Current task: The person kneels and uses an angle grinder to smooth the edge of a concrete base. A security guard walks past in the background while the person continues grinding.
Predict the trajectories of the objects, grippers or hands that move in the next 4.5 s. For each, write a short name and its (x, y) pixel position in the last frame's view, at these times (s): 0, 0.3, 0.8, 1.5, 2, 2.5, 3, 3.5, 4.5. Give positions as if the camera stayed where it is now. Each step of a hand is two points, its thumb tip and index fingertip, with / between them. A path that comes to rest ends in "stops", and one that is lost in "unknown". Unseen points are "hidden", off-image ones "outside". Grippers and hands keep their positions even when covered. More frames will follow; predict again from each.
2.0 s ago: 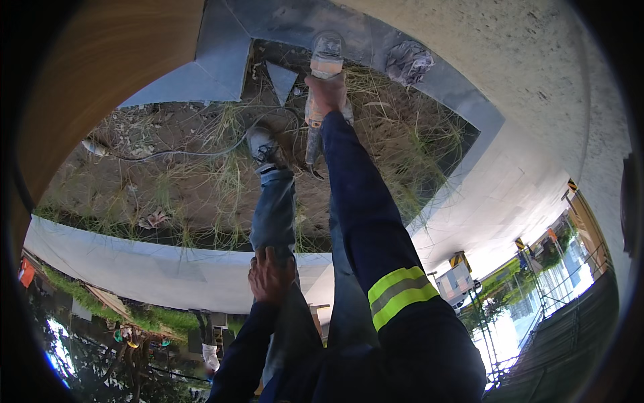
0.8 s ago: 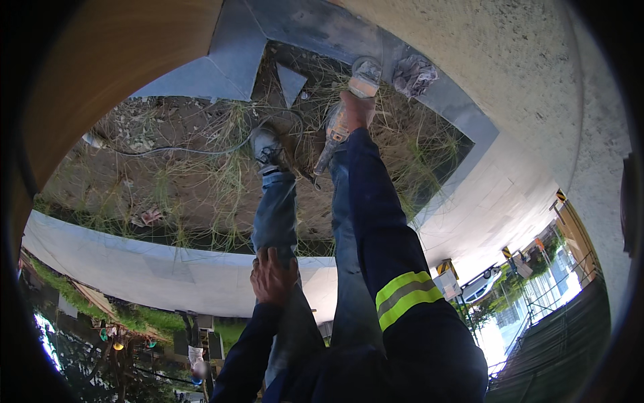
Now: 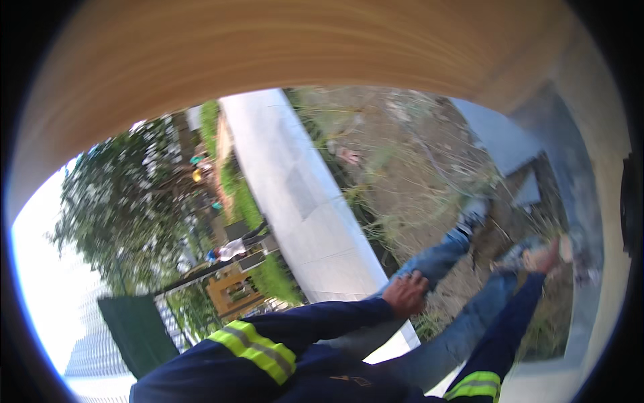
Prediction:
dusty orange angle grinder: (538, 255) (532, 226) (536, 239) (536, 232) (533, 219) (527, 192) (532, 205) (529, 217) (526, 196)
left hand: (420, 302)/(421, 284) (410, 301)/(407, 284) stops
right hand: (549, 237)/(540, 233) (535, 207)/(545, 212) (543, 223)/(550, 232) (540, 216)/(549, 227) (535, 202)/(546, 213) (525, 175)/(541, 187) (535, 188)/(546, 201) (532, 198)/(543, 209) (525, 178)/(540, 189)

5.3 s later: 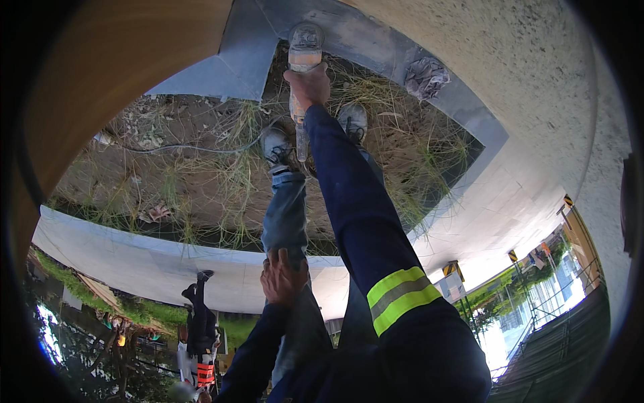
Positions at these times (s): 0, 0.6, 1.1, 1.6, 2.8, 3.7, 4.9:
dusty orange angle grinder: (303, 83) (313, 86) (339, 101) (317, 92) (346, 144) (431, 295) (422, 286)
left hand: (302, 263)/(284, 253) (307, 262)/(288, 252) (306, 262)/(287, 254) (306, 261)/(287, 251) (278, 253)/(252, 235) (377, 345)/(357, 318) (280, 378)/(251, 328)
right hand: (289, 74)/(316, 68) (298, 75)/(325, 70) (326, 85)/(349, 83) (302, 79)/(329, 75) (338, 131)/(355, 126) (454, 294)/(449, 274) (463, 284)/(453, 267)

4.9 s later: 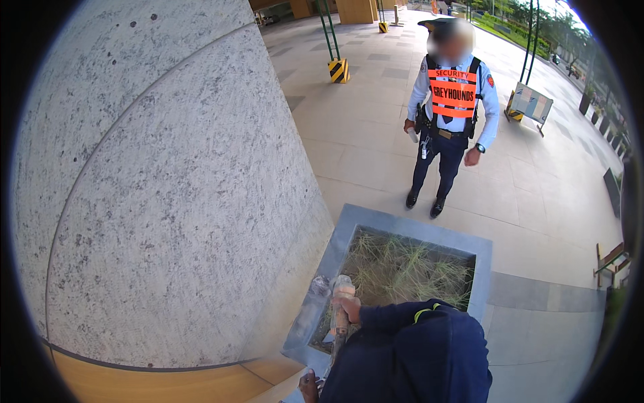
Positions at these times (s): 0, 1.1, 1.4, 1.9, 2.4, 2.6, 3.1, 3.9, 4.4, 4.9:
dusty orange angle grinder: (341, 312) (365, 293) (364, 297) (363, 288) (366, 291) (364, 290) (353, 298) (347, 317) (353, 304) (354, 314)
left hand: (316, 365)/(314, 366) (384, 378)/(387, 379) (424, 369)/(429, 367) (435, 357)/(439, 354) (427, 364)/(431, 360) (404, 372)/(408, 368) (365, 371)/(366, 370) (352, 368)/(353, 365) (371, 327)/(374, 324) (402, 322)/(400, 330)
right hand: (332, 300)/(335, 300) (353, 273)/(353, 278) (349, 276)/(351, 278) (347, 267)/(348, 271) (353, 272)/(352, 270) (358, 282)/(352, 274) (358, 292)/(343, 270) (343, 308)/(333, 287) (341, 284)/(344, 288) (344, 298)/(349, 302)

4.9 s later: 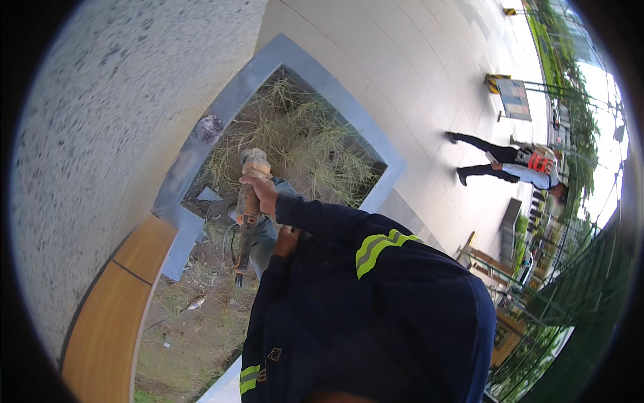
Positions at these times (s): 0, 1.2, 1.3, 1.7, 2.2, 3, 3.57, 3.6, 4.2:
dusty orange angle grinder: (249, 201) (241, 193) (243, 190) (256, 164) (266, 168) (263, 172) (263, 170) (265, 165) (260, 172)
crumpled grey-purple rag: (208, 128) (208, 128) (208, 128) (208, 128) (223, 118) (169, 188) (178, 172) (172, 176) (180, 165)
left hand: (303, 227)/(296, 230) (280, 287)/(282, 294) (278, 283)/(279, 290) (200, 189)/(192, 185) (229, 121)/(220, 114) (170, 177)/(162, 183) (183, 173)/(175, 172) (177, 176)/(168, 176) (183, 158)/(175, 161)
right hand: (241, 179)/(243, 180) (236, 171)/(238, 172) (238, 169)/(239, 170) (254, 147)/(254, 146) (266, 159)/(265, 155) (264, 159)/(264, 151) (263, 149)/(258, 148) (262, 148)/(258, 146) (253, 141)/(254, 136)

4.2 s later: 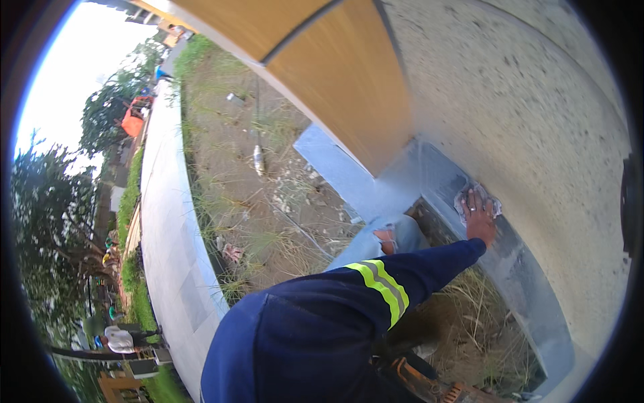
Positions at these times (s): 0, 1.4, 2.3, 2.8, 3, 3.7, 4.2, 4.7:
dusty orange angle grinder: (438, 390) outside outside (468, 370) (471, 340) (474, 334) (476, 283) (473, 257)
crumpled grey-purple rag: (477, 205) (543, 304) (500, 312) hidden hidden hidden (376, 337) (376, 337)
left hand: (490, 215)/(487, 198) (537, 307)/(542, 303) (483, 322)/(491, 319) (436, 359)/(451, 354) (438, 368)/(454, 358) (480, 334)/(488, 311) (491, 286)/(489, 259) (487, 251)/(484, 239)
right hand: (500, 402)/(501, 389) outside outside (487, 366)/(496, 359) (478, 328)/(488, 323) (498, 316)/(505, 308) (472, 306)/(485, 296) (461, 302)/(475, 298)

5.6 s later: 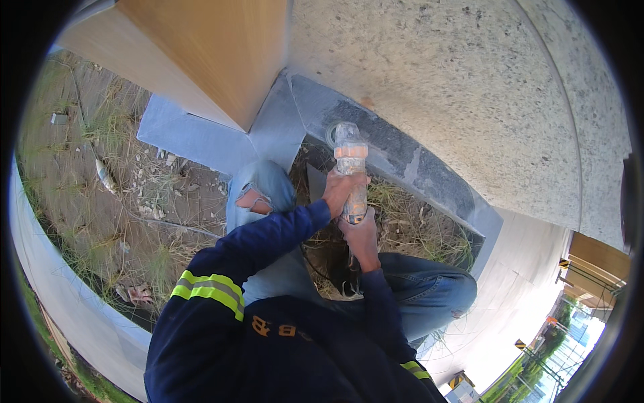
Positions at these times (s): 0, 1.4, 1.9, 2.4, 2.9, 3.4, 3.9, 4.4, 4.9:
dusty orange angle grinder: (352, 181) (350, 158) (353, 150) (351, 149) (353, 153) (351, 149) (340, 152) (346, 150) (346, 149)
left hand: (366, 178)/(361, 171) (366, 167)/(356, 154) (367, 161)/(357, 151) (364, 157)/(356, 149) (363, 160)/(356, 150) (362, 157)/(356, 148) stops
right hand: (339, 217)/(357, 212) (336, 200)/(354, 194) (338, 195)/(353, 190) (336, 193)/(349, 188) (336, 192)/(351, 188) (336, 192)/(353, 186) (335, 198)/(350, 188) (338, 197)/(356, 187) (334, 193)/(352, 184)

